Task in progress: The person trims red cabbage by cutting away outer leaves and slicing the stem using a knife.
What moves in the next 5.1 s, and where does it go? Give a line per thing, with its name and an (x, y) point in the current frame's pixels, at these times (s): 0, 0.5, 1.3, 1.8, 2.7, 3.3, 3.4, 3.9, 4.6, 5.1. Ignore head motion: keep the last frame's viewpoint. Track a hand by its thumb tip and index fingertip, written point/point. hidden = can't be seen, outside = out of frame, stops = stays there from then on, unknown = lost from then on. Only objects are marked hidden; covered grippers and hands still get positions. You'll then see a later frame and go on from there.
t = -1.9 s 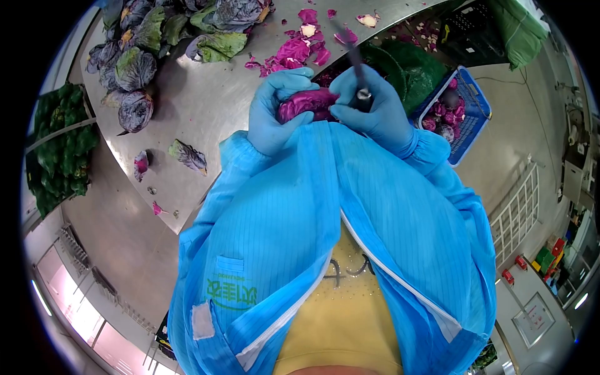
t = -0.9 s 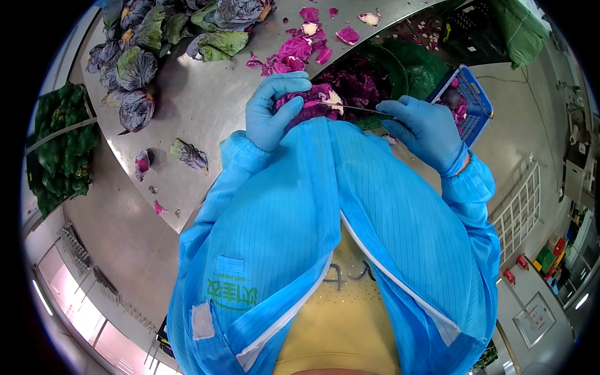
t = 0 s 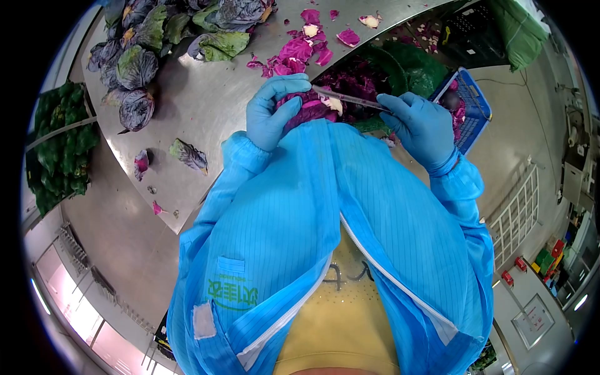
curved knife: (359, 101) (358, 110) (357, 105) (357, 105) (313, 83) (290, 93) (290, 95) (325, 88) (291, 84) (327, 87)
right hand: (386, 117)/(383, 101) (382, 125)/(381, 111) (386, 111)/(382, 98) (379, 118)/(378, 100) (324, 99)/(326, 87) (322, 99)/(325, 92) (323, 101)/(325, 94) (326, 99)/(324, 84) (315, 99)/(319, 85) (328, 96)/(331, 86)

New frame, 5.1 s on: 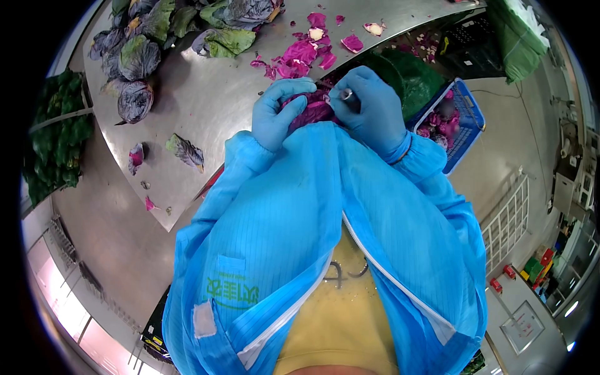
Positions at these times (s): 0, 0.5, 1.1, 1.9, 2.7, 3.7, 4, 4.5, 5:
peeled red cabbage head: (310, 110) (276, 88) (270, 107) (281, 111) (289, 112) (295, 127) (300, 126) stops
curved knife: (335, 90) (355, 48) (321, 58) (309, 80) (336, 45) (321, 76) (328, 90) (326, 77) (320, 85)
left hand: (303, 102)/(309, 89) (296, 98)/(299, 76) (286, 89)/(294, 76) (306, 95)/(313, 83) (279, 80)/(295, 79) (287, 124)/(293, 100) (297, 125)/(296, 98) unknown
right hand: (335, 99)/(339, 89) (341, 79)/(346, 63) (305, 91)/(304, 59) (299, 94)/(297, 79) (328, 70)/(336, 61) (314, 122)/(318, 100) (320, 117)/(323, 94) (331, 109)/(327, 96) (325, 117)/(331, 99)

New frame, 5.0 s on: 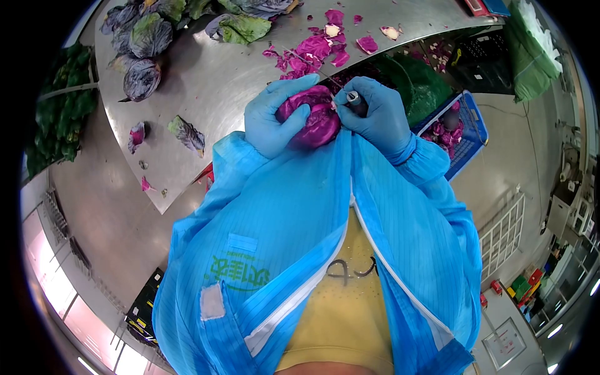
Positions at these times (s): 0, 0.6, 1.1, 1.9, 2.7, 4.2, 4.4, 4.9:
curved knife: (333, 82) (326, 84) (335, 83) (362, 111) (361, 109) (309, 122) (309, 122) (355, 75)
left hand: (304, 110)/(311, 81) (300, 110)/(308, 87) (304, 107)/(314, 84) (298, 102)/(314, 83) (298, 103)/(312, 83) (299, 103)/(317, 84) (299, 103)/(316, 82) (288, 109)/(293, 82)
right hand: (334, 114)/(343, 97) (326, 107)/(334, 94) (328, 99)/(332, 87) (385, 127)/(380, 113) (384, 123)/(383, 108) (329, 105)/(331, 100) (330, 108)/(330, 100) (344, 94)/(340, 81)

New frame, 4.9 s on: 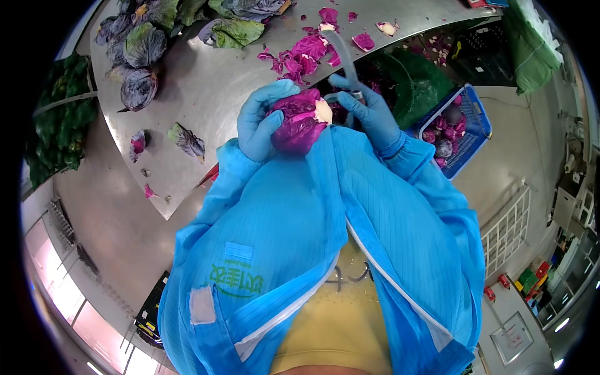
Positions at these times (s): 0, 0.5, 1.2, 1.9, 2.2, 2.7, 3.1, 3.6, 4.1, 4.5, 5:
peeled red cabbage head: (300, 121) (289, 109) (288, 78) (247, 59) (244, 53) (242, 58) (244, 55) (245, 51) (266, 54) (275, 56) (279, 56)
curved knife: (351, 75) (304, 63) (311, 31) (338, 33) (311, 38) (316, 31) (341, 22) (373, 27) (281, 64) (282, 93) (306, 69)
left hand: (282, 115)/(286, 86) (255, 92)/(273, 77) (262, 62)/(279, 46) (224, 73)/(212, 30) (247, 64)/(204, 39) (263, 66)/(198, 46) unknown
right hand: (339, 95)/(336, 81) (306, 93)/(299, 79) (305, 70)/(299, 45) (295, 79)/(318, 31) (283, 82)/(294, 70) (287, 74)/(291, 72) (289, 75)/(291, 72) (314, 60)/(323, 53) (300, 61)/(282, 46) (308, 66)/(288, 62) (321, 76)/(312, 66)

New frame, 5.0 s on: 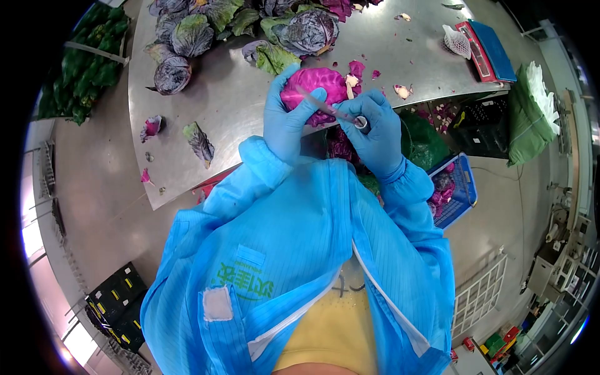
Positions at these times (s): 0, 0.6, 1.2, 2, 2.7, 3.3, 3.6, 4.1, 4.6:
peeled red cabbage head: (317, 95) (310, 91) (328, 95) (324, 98) (325, 98) (323, 101) (323, 103) (322, 100) (338, 119)
curved knife: (336, 112) (387, 96) (404, 93) (436, 101) (418, 114) (353, 166) (330, 171) (384, 152) (391, 85)
left hand: (320, 93)/(300, 68) (320, 93)/(291, 64) (301, 78)/(320, 77) (296, 81)/(328, 82) (331, 130)/(300, 72) (335, 140)/(300, 73) (334, 139)/(305, 76) (316, 114)/(305, 81) (314, 101)/(337, 98)
right hand: (345, 121)/(342, 111) (349, 113)/(353, 107) (365, 110)/(373, 102) (390, 108)/(400, 105) (367, 121)/(382, 113) (345, 135)/(353, 125) (346, 138)/(342, 121) (366, 123)/(375, 116) (381, 105)/(355, 83)

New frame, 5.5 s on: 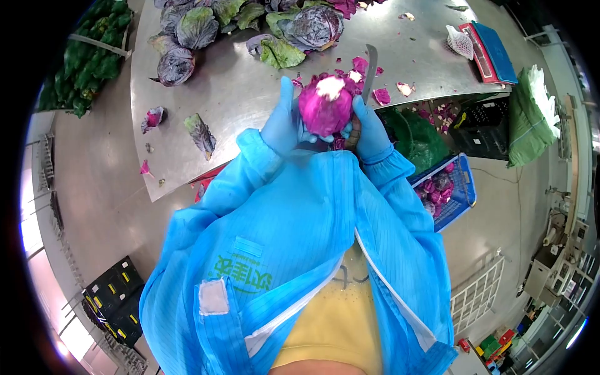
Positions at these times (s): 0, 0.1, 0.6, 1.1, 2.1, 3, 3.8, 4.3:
peeled red cabbage head: (325, 105) (321, 105) (293, 100) (284, 108) (286, 110) (295, 110) (290, 112) (290, 110)
curved knife: (366, 94) (362, 95) (358, 96) (311, 102) (287, 101) (311, 110) (294, 104) (293, 100)
left hand: (288, 79)/(330, 94) (313, 96)/(308, 86) (273, 89)/(299, 92) (295, 121)/(270, 95) (299, 123)/(270, 98) (303, 124)/(278, 99) stops
right hand: (352, 102)/(336, 100) (352, 98)/(336, 100) (340, 105)/(339, 99) (309, 111)/(315, 94) (297, 109)/(300, 96) (311, 103)/(310, 100) (301, 112)/(302, 97) (300, 108)/(301, 95)

